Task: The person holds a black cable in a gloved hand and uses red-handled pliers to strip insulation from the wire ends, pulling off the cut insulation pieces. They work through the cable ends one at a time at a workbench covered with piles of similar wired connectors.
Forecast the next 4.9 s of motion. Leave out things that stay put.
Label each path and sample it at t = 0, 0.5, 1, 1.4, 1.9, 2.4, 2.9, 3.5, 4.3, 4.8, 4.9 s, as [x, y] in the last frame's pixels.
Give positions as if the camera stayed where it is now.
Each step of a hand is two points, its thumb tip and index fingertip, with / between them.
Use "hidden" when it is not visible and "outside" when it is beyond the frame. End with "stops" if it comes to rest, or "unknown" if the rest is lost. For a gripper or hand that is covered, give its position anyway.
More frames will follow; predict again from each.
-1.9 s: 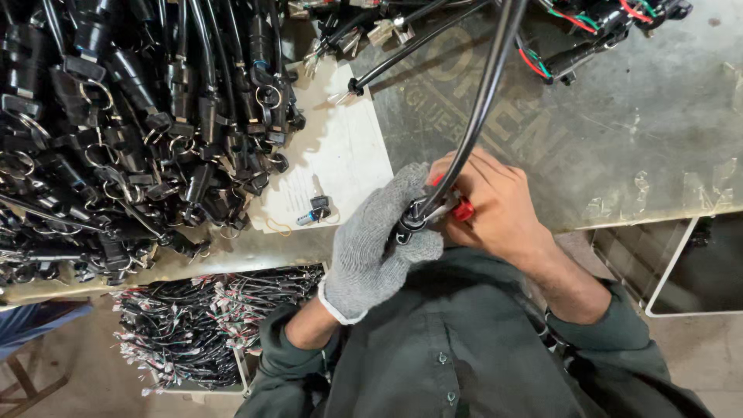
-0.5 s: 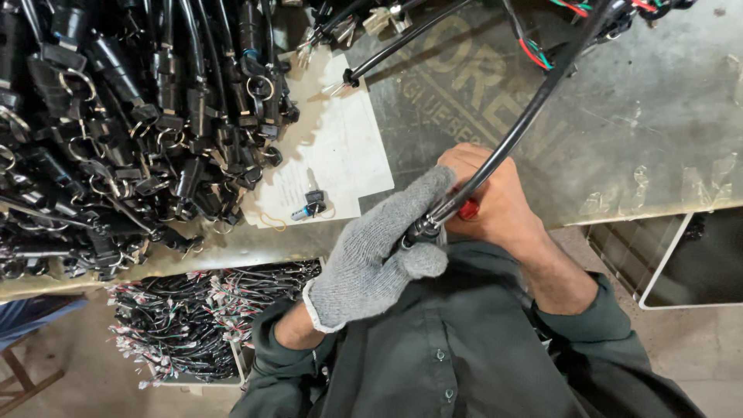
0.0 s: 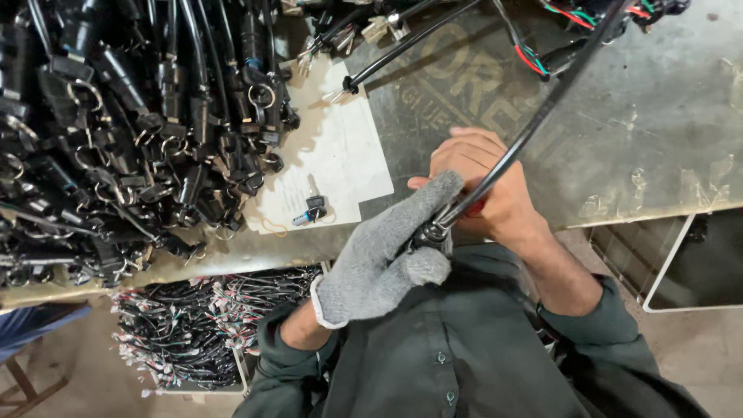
red-handled pliers: [474, 207] [449, 155] [470, 140] stops
black ignition switch cable: [528, 130] [388, 157] hidden hidden hidden hidden hidden hidden hidden hidden hidden
black ignition switch cable: [518, 46] [518, 46] [552, 21] [475, 132] [353, 322] [376, 214] [542, 262] [303, 171] [316, 164] [353, 134] [347, 134]
left hand: [444, 263]/[444, 189] [375, 217]/[357, 161] [392, 182]/[359, 127] [464, 250]/[466, 207] [440, 237]/[443, 202] [353, 222]/[376, 183] [504, 305]/[498, 254] [408, 197]/[407, 169] [429, 210]/[417, 162] [432, 217]/[430, 165] [433, 225]/[439, 178]
right hand: [419, 194]/[443, 180] [426, 175]/[455, 136] [520, 31]/[558, 64] [475, 174]/[460, 169] [389, 325]/[375, 315] [410, 230]/[424, 210] outside/[679, 268] [428, 201]/[427, 172] [441, 205]/[438, 172] [437, 205]/[423, 198] [434, 205]/[417, 190]

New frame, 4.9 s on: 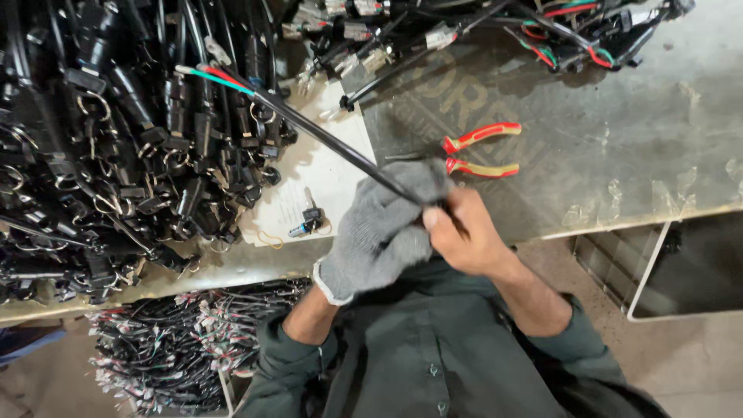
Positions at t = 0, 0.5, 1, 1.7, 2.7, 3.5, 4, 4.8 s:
red-handled pliers: [459, 154] [459, 154] [459, 154] [450, 207] [453, 220] [443, 209] [470, 147] [470, 147]
black ignition switch cable: [342, 149] [379, 155] [368, 116] [511, 158] [487, 136] [494, 143] [119, 71] hidden
left hand: [425, 235]/[431, 190] [425, 227]/[427, 221] [389, 200]/[400, 168] [401, 251]/[393, 205] [410, 232]/[408, 194] [414, 250]/[406, 178] [195, 152]/[91, 115] [419, 241]/[416, 177]
right hand: [426, 217]/[408, 203] [422, 232]/[402, 216] [429, 199]/[457, 135] [422, 207]/[446, 190] [444, 223]/[460, 212] [425, 222]/[430, 196] unknown

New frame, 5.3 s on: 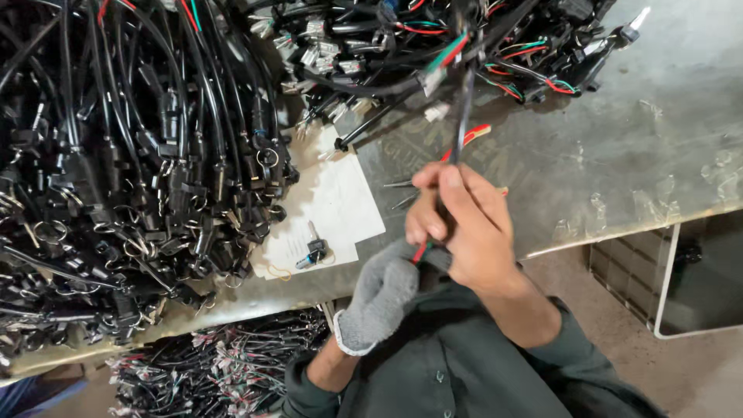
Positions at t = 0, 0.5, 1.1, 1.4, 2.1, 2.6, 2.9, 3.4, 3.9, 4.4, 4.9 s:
red-handled pliers: [455, 153] [455, 153] [455, 153] [455, 153] [455, 153] [455, 153] [455, 153] [455, 153] [455, 153] [455, 153] [443, 179]
black ignition switch cable: [453, 168] [546, 202] [366, 267] [448, 279] [388, 165] [320, 238] [312, 236] [326, 171] [309, 261] [329, 168] [360, 153]
left hand: [415, 267]/[431, 248] [417, 249]/[432, 243] [299, 276]/[338, 248] [428, 290]/[440, 282] [402, 231]/[415, 202] [421, 245]/[396, 207] [425, 243]/[397, 194] [412, 243]/[399, 215] [419, 294]/[425, 262] [412, 245]/[419, 234] [377, 228]/[390, 209]
right hand: [453, 167]/[421, 178] [513, 233]/[469, 246] [377, 278]/[385, 265] [448, 309]/[424, 271] [466, 200]/[438, 174] [442, 230]/[436, 205] [443, 233]/[436, 207] [426, 236]/[422, 232] [431, 280]/[400, 256] [424, 252]/[414, 221] [436, 214]/[445, 161]

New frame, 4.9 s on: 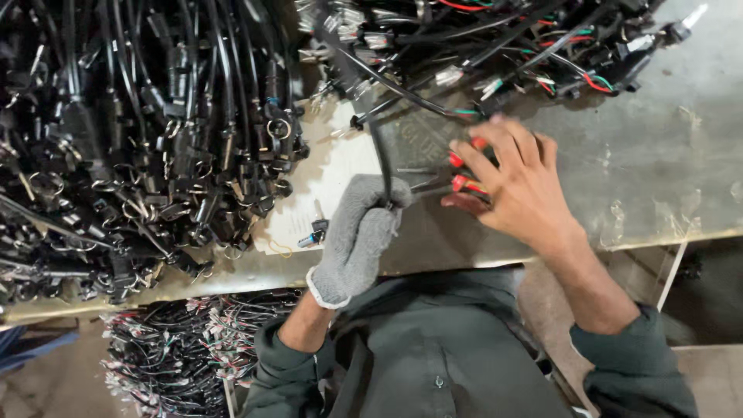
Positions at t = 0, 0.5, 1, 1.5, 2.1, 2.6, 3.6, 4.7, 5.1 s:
red-handled pliers: [460, 170] [455, 219] [458, 222] [446, 231] [444, 226] [462, 241] [449, 197] [461, 179] [461, 179]
black ignition switch cable: [376, 134] [484, 132] [470, 150] [455, 150] [466, 133] [503, 157] [388, 202] hidden hidden
black ignition switch cable: [418, 100] [418, 100] [418, 100] [418, 100] [418, 100] [418, 100] [418, 100] [476, 200] [411, 204]
left hand: [386, 213]/[401, 196] [439, 270]/[422, 195] [428, 271]/[412, 194] [412, 251]/[400, 200] [411, 248]/[397, 188] [432, 280]/[432, 210] [375, 257]/[354, 207] [438, 214]/[445, 200] [336, 190]/[361, 172]
right hand: [446, 205]/[462, 151] [448, 226]/[438, 184] [435, 222]/[447, 207] [439, 234]/[448, 219] [434, 229]/[445, 214] [425, 245]/[442, 222] [422, 211]/[455, 183] [469, 220]/[446, 237] [435, 222]/[434, 218]

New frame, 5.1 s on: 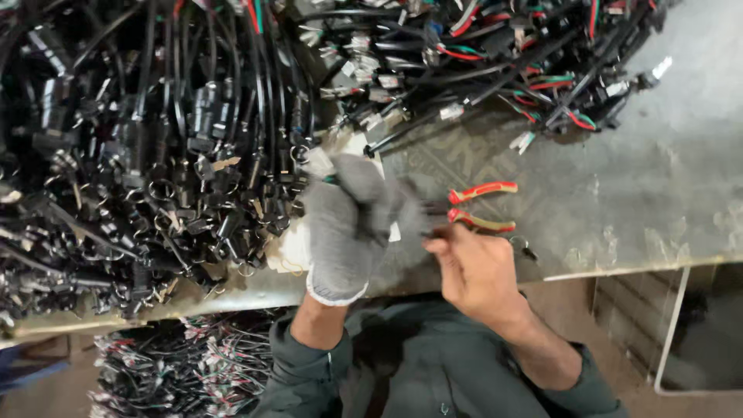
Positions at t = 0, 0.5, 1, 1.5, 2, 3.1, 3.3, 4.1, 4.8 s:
red-handled pliers: [462, 207] [462, 207] [462, 207] [462, 207] [462, 207] [462, 207] [462, 207] [462, 207] [469, 241]
black ignition switch cable: [418, 224] [516, 299] [442, 157] [345, 241] [321, 222] [362, 182] [353, 175] [392, 142] [483, 158]
left hand: [349, 210]/[371, 196] [521, 325]/[531, 296] [421, 219]/[429, 209] [413, 261]/[406, 236] [430, 263]/[395, 199] [441, 266]/[432, 226] [437, 269]/[442, 228] [421, 228]/[427, 197] [412, 257]/[438, 223]
right hand: [439, 245]/[439, 241] [600, 274]/[539, 279] [554, 195]/[513, 171] [441, 254]/[439, 222] [452, 267]/[435, 230] [443, 262]/[428, 260] [440, 254]/[421, 235] [434, 240]/[438, 209] [441, 256]/[437, 232]

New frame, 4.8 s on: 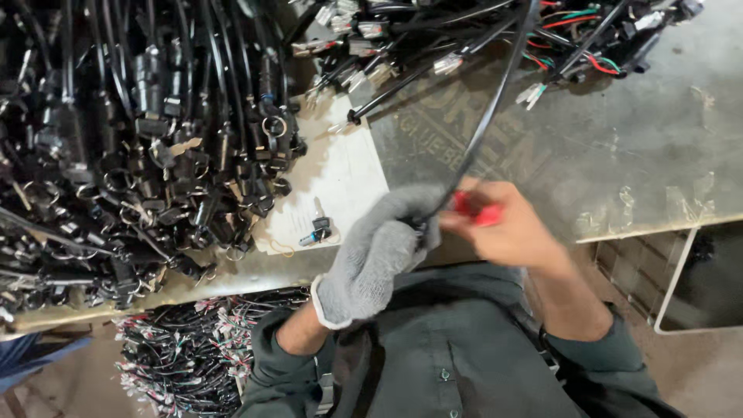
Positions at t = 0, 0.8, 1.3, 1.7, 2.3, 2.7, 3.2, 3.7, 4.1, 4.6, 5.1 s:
red-handled pliers: [470, 209] [450, 211] [462, 219] [455, 218] [449, 212] [458, 169] stops
black ignition switch cable: [485, 122] [452, 118] [494, 126] [491, 130] [486, 123] [159, 83] hidden hidden hidden hidden hidden
black ignition switch cable: hidden hidden hidden hidden hidden hidden outside outside [585, 259] [490, 168] [376, 247]
left hand: [407, 236]/[436, 195] [432, 244]/[409, 180] [421, 235]/[414, 188] [424, 250]/[416, 185] [426, 233]/[409, 169] [234, 191]/[163, 157] [426, 240]/[418, 184] [481, 237]/[491, 189] [464, 249]/[447, 205] [453, 270]/[455, 230] [283, 232]/[335, 230]
right hand: [441, 224]/[437, 199] [445, 215]/[443, 189] [443, 221]/[472, 211] [441, 221]/[457, 195] [439, 217]/[456, 198] [473, 148]/[531, 95] outside/[742, 28] outside [627, 249]/[636, 237] [440, 238]/[431, 240] [393, 258]/[409, 252]

